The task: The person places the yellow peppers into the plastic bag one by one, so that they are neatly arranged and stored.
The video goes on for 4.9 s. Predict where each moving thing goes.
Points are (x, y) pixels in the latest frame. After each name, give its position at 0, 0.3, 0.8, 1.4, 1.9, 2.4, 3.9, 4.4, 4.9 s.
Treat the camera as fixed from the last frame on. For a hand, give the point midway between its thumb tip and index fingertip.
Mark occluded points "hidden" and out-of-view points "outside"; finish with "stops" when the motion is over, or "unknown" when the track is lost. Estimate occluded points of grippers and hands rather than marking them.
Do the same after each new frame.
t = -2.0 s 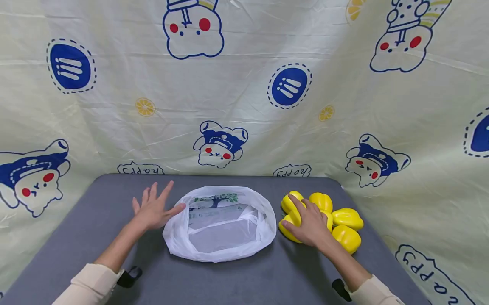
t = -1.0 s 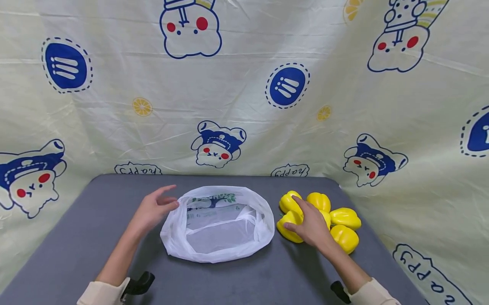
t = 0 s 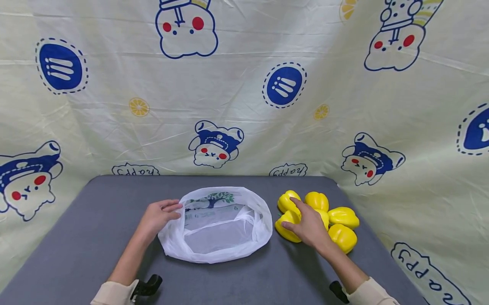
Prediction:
left hand: (190, 206) (190, 208) (191, 210) (190, 213) (190, 216) (189, 220) stops
right hand: (295, 209) (295, 209) (296, 209) (297, 210) (298, 214) (298, 218) (298, 222) stops

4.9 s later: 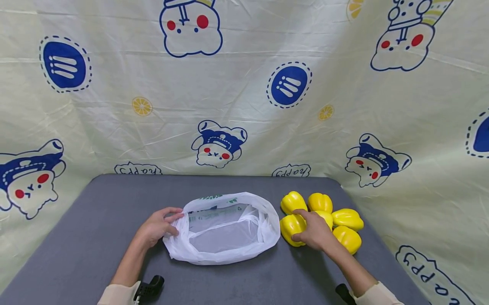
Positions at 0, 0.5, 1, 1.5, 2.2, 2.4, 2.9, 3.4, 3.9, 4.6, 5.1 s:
yellow bell pepper: (293, 230) (293, 230) (295, 222) (289, 207) (265, 208) (255, 210) (232, 215) (217, 220) (210, 220) (205, 217) (203, 217)
right hand: (300, 224) (300, 223) (302, 215) (297, 199) (273, 201) (262, 204) (238, 210) (223, 214) (216, 213) (212, 210) (211, 211)

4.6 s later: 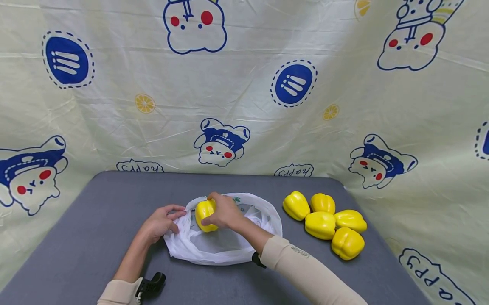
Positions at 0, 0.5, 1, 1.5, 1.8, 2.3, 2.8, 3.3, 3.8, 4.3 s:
right hand: (214, 210) (213, 210) (215, 210) (215, 210) (215, 209) (215, 209) (217, 208) (229, 202) (243, 197) (264, 193)

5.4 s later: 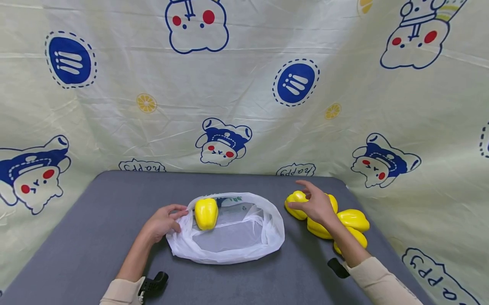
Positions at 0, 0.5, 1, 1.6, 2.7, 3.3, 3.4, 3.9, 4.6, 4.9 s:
yellow bell pepper: (320, 227) (320, 227) (320, 227) (320, 227) (321, 223) (321, 225) (320, 224) (315, 228) (307, 232) (306, 234)
right hand: (300, 191) (313, 199) (330, 209) (330, 215) (325, 216) (326, 216) (325, 216) (320, 221) (313, 228) (312, 230)

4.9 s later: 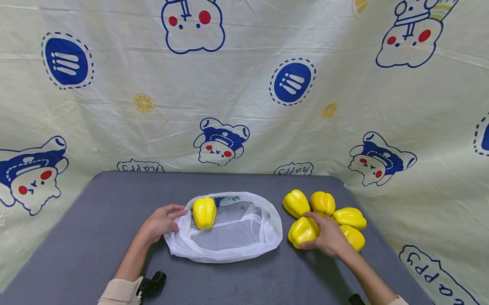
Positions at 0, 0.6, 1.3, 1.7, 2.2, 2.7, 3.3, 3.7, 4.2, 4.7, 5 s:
yellow bell pepper: (303, 232) (303, 232) (303, 232) (302, 232) (302, 231) (299, 221) (286, 202) (274, 198) (259, 200) (244, 205) (238, 209)
right hand: (309, 228) (311, 230) (307, 227) (309, 228) (308, 226) (305, 215) (294, 197) (281, 194) (266, 197) (251, 202) (245, 206)

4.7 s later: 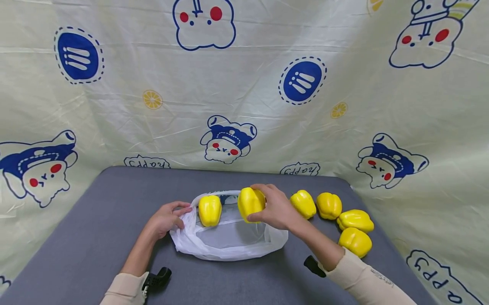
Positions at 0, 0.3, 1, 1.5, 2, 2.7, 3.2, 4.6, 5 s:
yellow bell pepper: (251, 204) (244, 208) (237, 212) (234, 211) (233, 206) stops
right hand: (258, 202) (252, 205) (243, 208) (241, 207) (241, 203) stops

